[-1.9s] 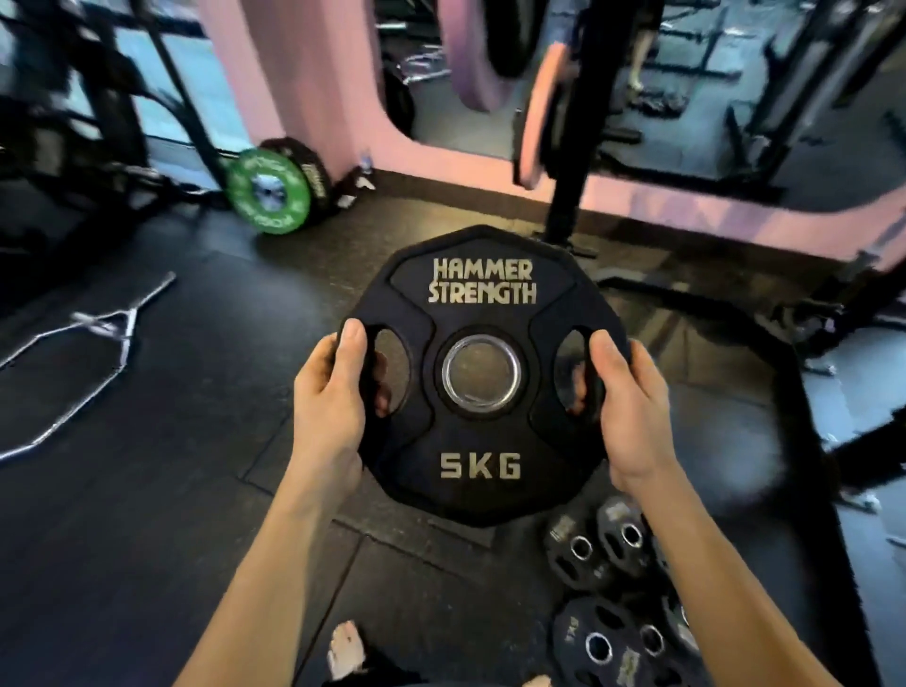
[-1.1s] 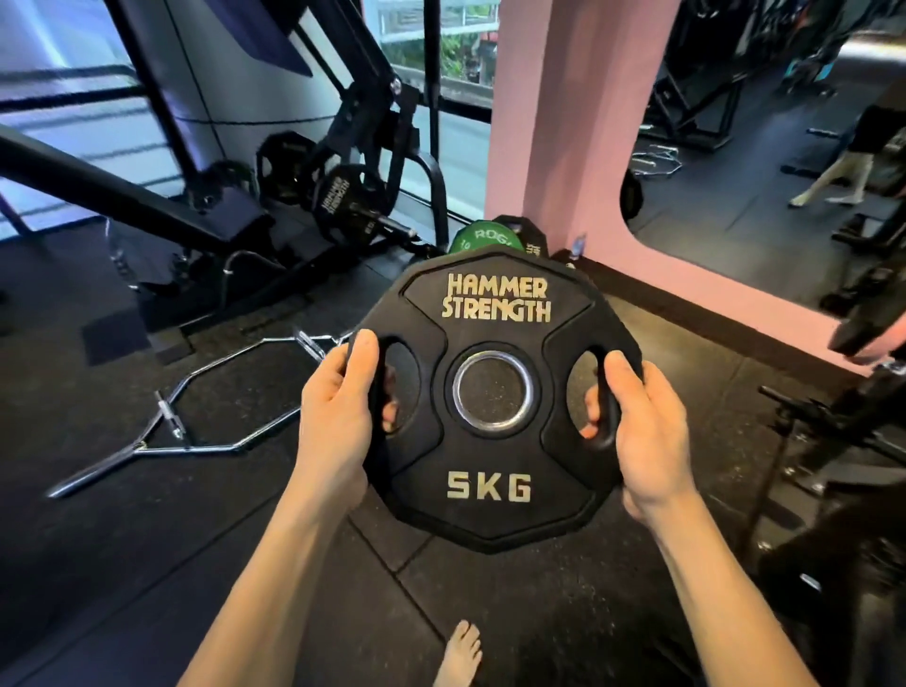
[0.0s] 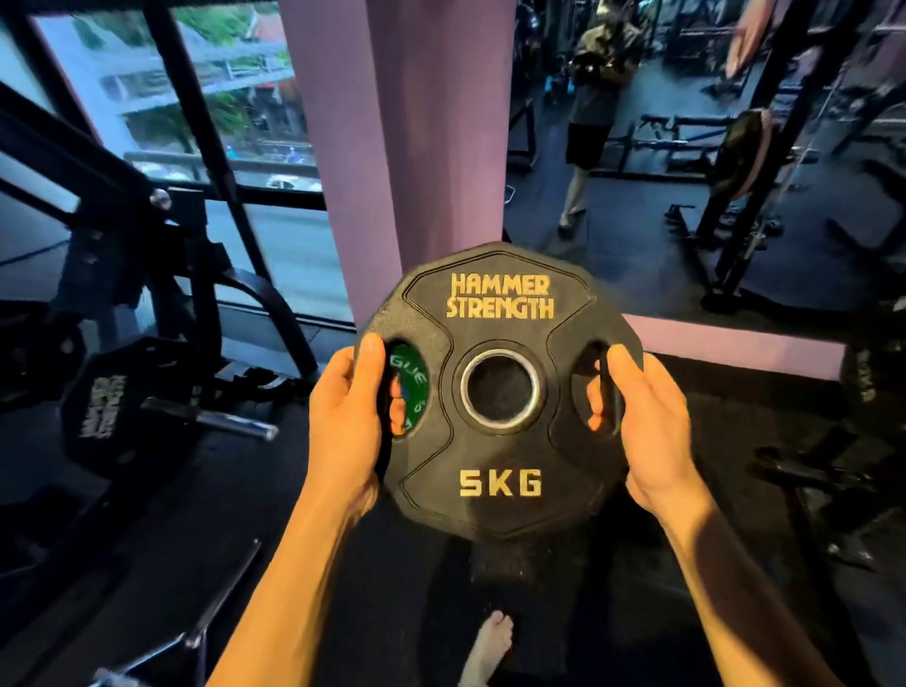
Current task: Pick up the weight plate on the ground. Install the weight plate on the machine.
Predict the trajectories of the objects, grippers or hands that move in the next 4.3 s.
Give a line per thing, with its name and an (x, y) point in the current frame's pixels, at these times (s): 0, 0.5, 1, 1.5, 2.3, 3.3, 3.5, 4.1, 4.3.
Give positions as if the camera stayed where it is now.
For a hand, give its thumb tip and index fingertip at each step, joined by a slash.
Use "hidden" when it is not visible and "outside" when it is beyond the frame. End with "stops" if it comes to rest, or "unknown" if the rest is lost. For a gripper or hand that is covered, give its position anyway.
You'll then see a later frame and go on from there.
black 5 kg weight plate: (500, 388) (483, 202) (536, 158) (660, 135) outside outside outside outside outside
left hand: (381, 326)/(388, 361) (424, 171)/(431, 187) (506, 126)/(508, 142) (651, 104)/(646, 121) outside/(899, 51) outside outside outside outside
right hand: (608, 343)/(592, 362) (545, 180)/(538, 200) (592, 148)/(580, 158) (698, 120)/(700, 145) outside outside outside outside outside

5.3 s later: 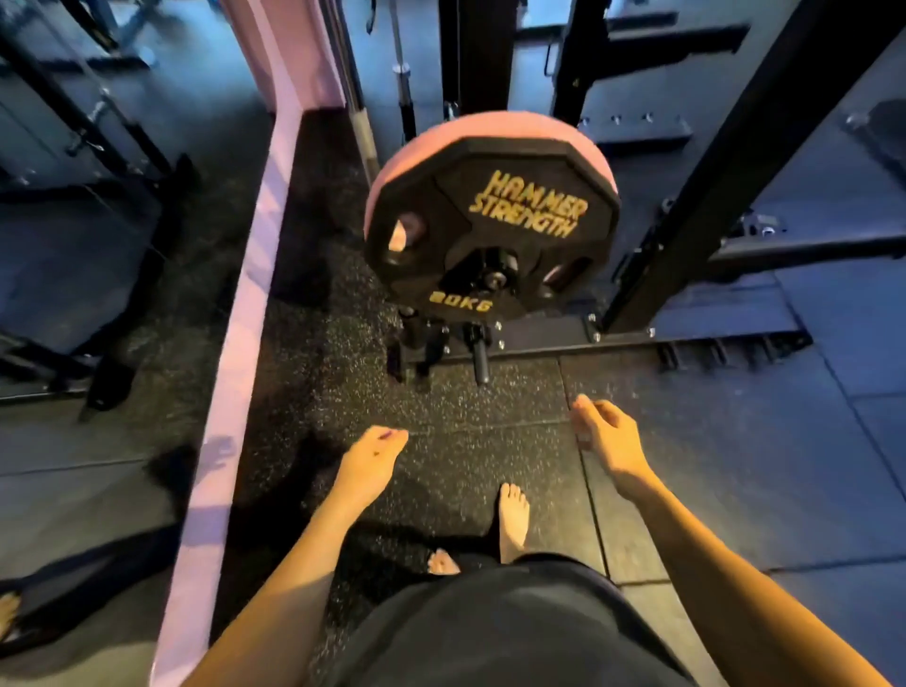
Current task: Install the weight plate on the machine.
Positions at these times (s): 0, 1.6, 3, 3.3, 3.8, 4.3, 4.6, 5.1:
left hand: (405, 434)/(405, 442) outside outside outside outside (823, 183)/(818, 191) (766, 223)/(748, 226) (752, 232)/(743, 237)
right hand: (577, 401)/(571, 419) outside outside outside outside (866, 174)/(870, 174) (791, 234)/(796, 242) (785, 230)/(788, 236)

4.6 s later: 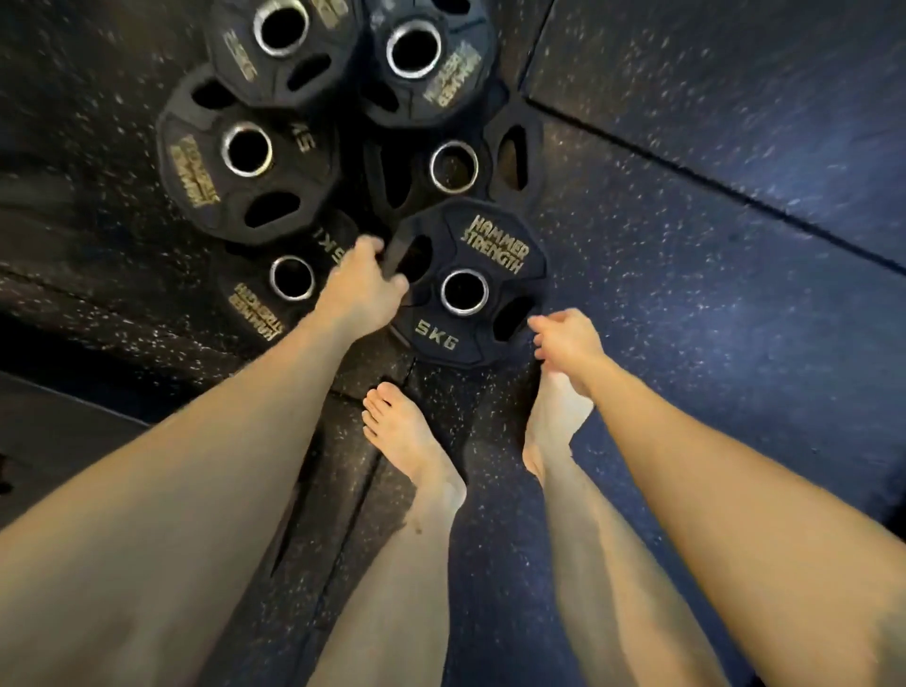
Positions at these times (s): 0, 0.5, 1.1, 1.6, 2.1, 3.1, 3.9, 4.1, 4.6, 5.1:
right hand: (531, 315)/(540, 334) (527, 295)/(543, 306) unknown

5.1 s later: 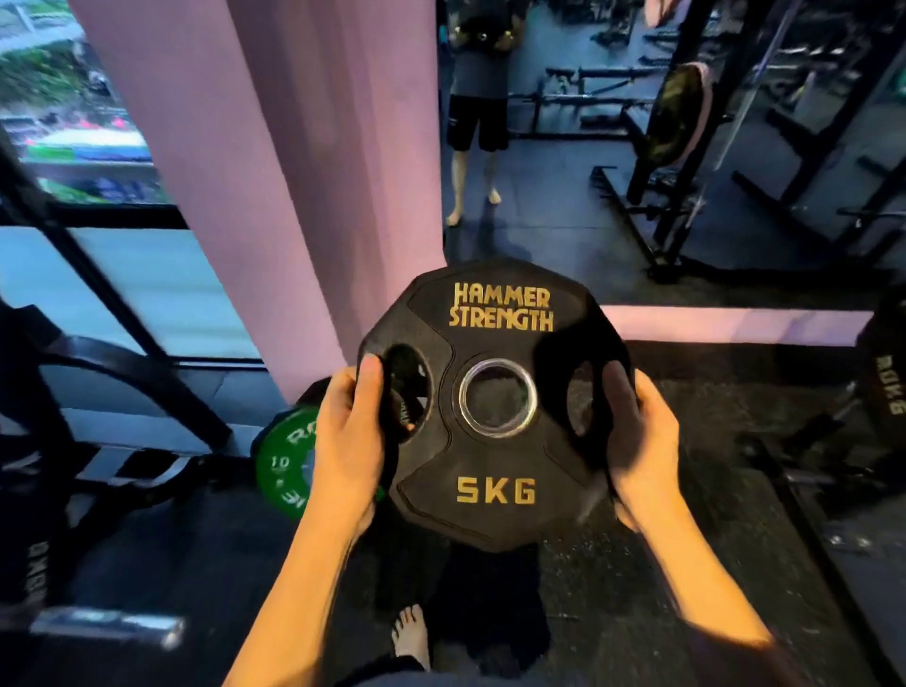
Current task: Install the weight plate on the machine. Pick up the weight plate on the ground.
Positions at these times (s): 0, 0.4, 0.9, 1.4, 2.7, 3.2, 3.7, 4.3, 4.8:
black 5 kg weight plate: (497, 399) (548, 312) (712, 299) outside outside outside outside outside outside
left hand: (377, 342)/(398, 371) (467, 206)/(472, 232) (659, 154)/(651, 179) (848, 107)/(839, 141) outside outside outside outside (809, 305)/(803, 308)
right hand: (610, 358)/(589, 382) (630, 247)/(614, 274) (799, 216)/(777, 223) outside outside outside outside outside outside/(883, 388)

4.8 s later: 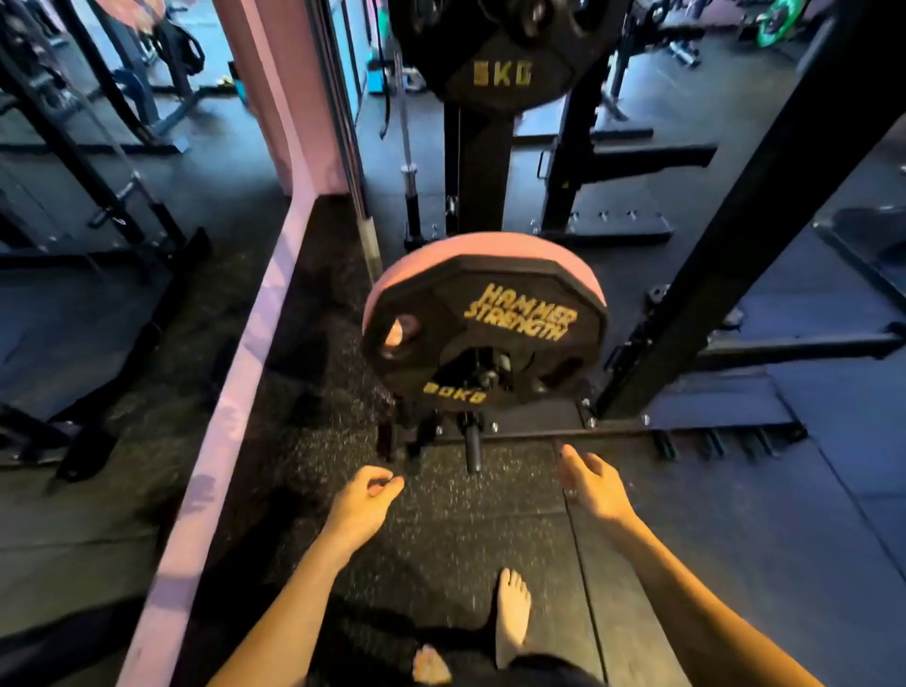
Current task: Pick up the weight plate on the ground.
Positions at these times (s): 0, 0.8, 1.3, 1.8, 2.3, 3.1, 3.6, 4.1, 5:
left hand: (401, 489)/(395, 491) outside outside outside outside outside outside outside (865, 230)/(869, 231)
right hand: (560, 455)/(562, 483) outside outside outside outside outside outside outside (835, 183)/(846, 178)

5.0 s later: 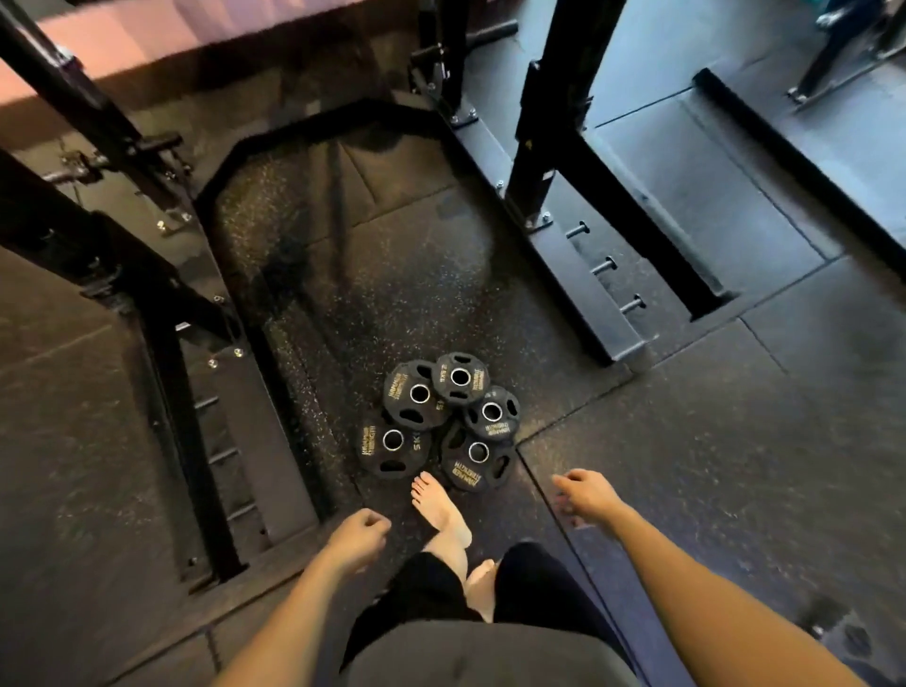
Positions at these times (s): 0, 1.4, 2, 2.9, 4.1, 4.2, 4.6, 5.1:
black 2.5 kg weight plate: (460, 377) (455, 368) (437, 296) outside hidden hidden hidden hidden
left hand: (388, 519)/(390, 527) (442, 387)/(438, 381) (387, 322)/(384, 303) unknown
right hand: (552, 474)/(559, 486) (472, 359)/(474, 365) (476, 285)/(472, 296) outside unknown

